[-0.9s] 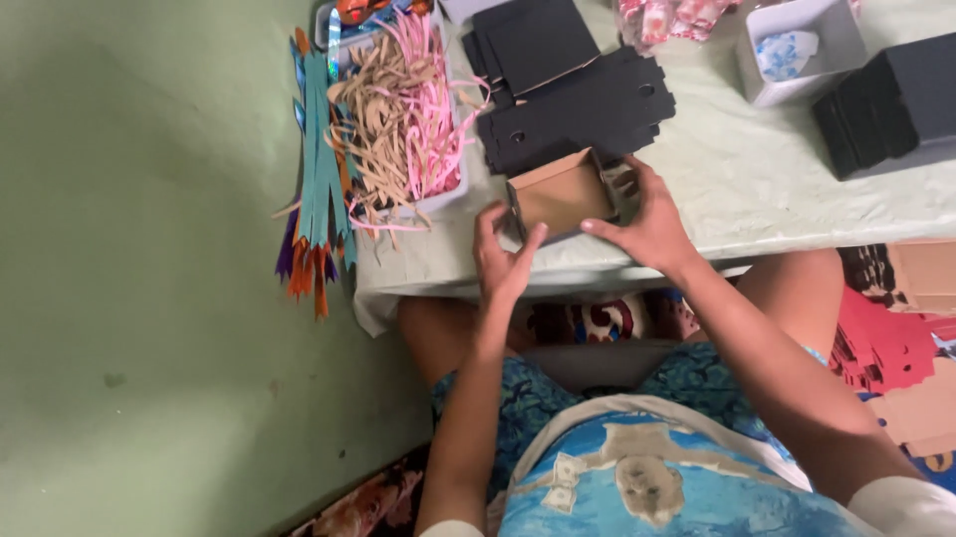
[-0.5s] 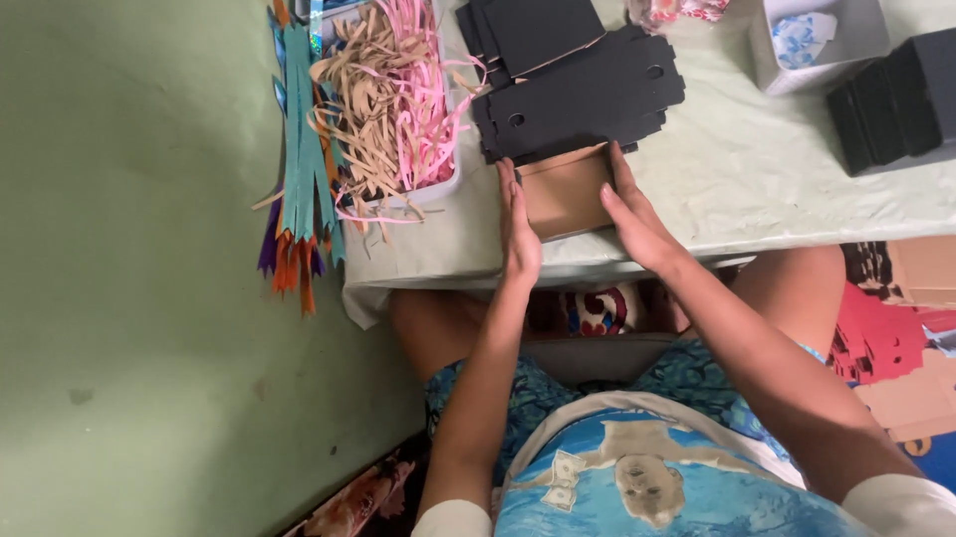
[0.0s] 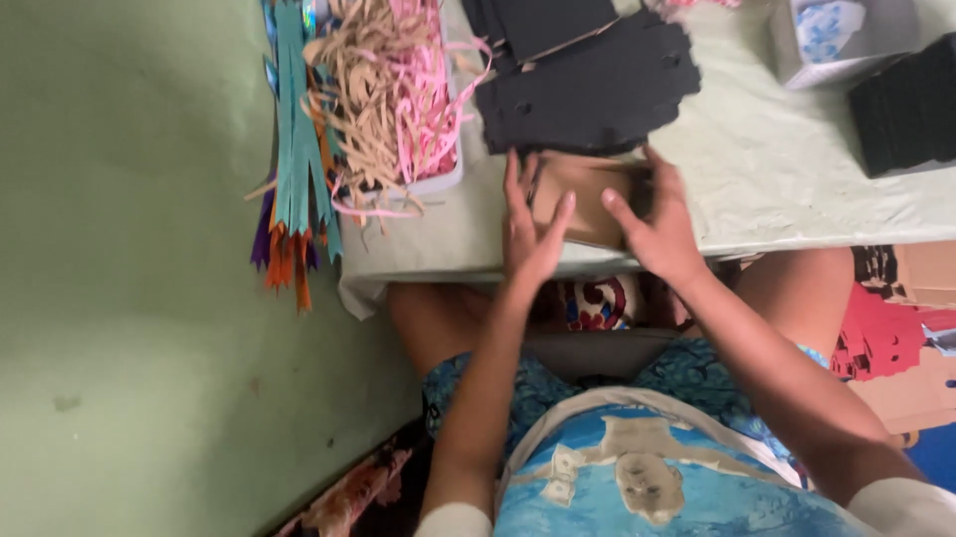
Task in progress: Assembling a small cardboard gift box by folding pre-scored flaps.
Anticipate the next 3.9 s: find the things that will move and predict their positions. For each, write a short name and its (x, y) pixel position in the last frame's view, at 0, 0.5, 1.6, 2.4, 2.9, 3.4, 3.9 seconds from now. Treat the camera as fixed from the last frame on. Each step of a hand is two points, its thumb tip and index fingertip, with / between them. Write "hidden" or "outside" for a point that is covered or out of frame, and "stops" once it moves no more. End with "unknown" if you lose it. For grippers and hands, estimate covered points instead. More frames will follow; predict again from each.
small black cardboard box with brown interior: (589, 200) (587, 208) (582, 191) (604, 221) (604, 215) (588, 185) (594, 181)
left hand: (573, 197)/(509, 152) (623, 258)/(540, 182) (589, 249)/(520, 209) (525, 232)/(525, 179) (574, 214)/(513, 160) (539, 206)/(518, 178) (587, 231)/(537, 185)
right hand: (605, 196)/(647, 146) (618, 213)/(634, 175) (636, 190)/(641, 124) (622, 228)/(604, 212) (614, 199)/(624, 166) (613, 233)/(649, 146) (600, 234)/(652, 157)

